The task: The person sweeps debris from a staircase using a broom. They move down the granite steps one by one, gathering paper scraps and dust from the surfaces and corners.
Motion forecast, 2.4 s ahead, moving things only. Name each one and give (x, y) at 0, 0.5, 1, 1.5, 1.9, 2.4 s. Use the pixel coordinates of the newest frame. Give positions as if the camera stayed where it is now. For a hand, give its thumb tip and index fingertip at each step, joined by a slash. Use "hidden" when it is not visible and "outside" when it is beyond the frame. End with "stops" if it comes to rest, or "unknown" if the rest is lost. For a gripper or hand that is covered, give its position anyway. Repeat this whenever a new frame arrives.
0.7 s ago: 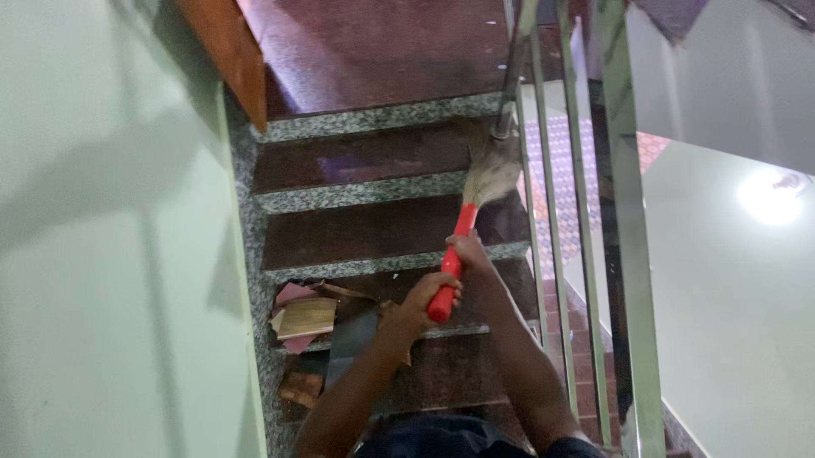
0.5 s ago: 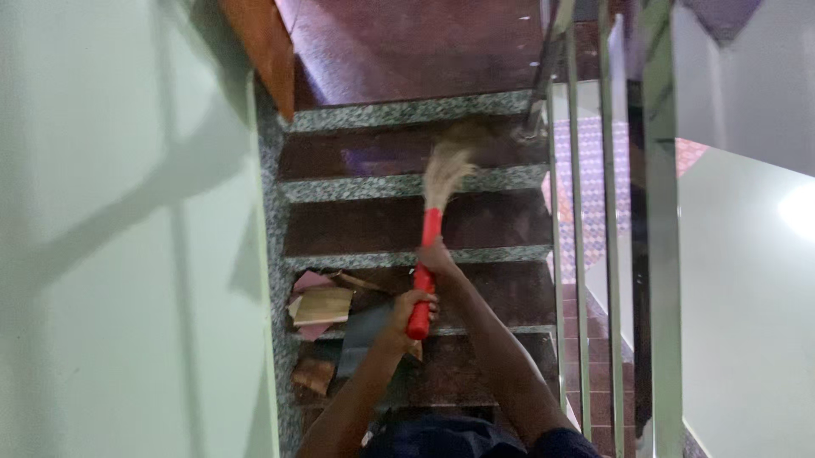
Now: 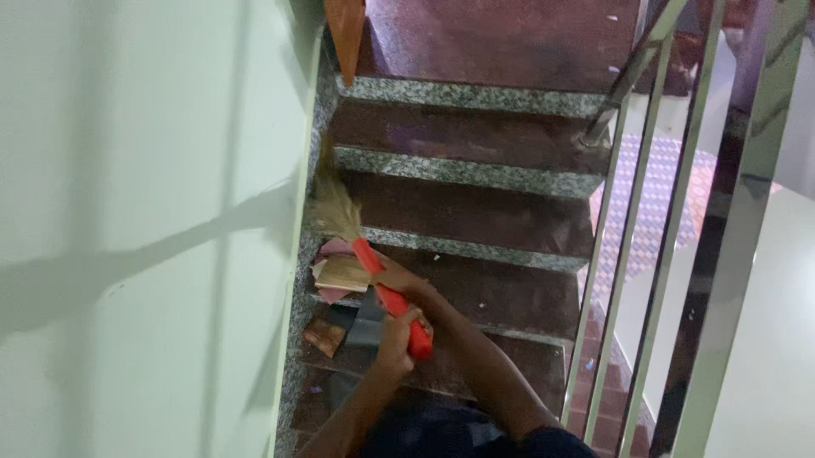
grass broom with red handle: (363, 251) (523, 282) (475, 277) (351, 291) (431, 234) (530, 233)
left hand: (416, 307)/(415, 308) (543, 391)/(529, 361) (490, 361)/(485, 347) (418, 345)/(412, 340) (495, 366)/(482, 343) (521, 309)/(520, 297)
right hand: (371, 283)/(367, 252) (517, 314)/(522, 306) (465, 305)/(470, 295) (371, 311)/(370, 308) (441, 285)/(448, 256) (511, 257)/(520, 251)

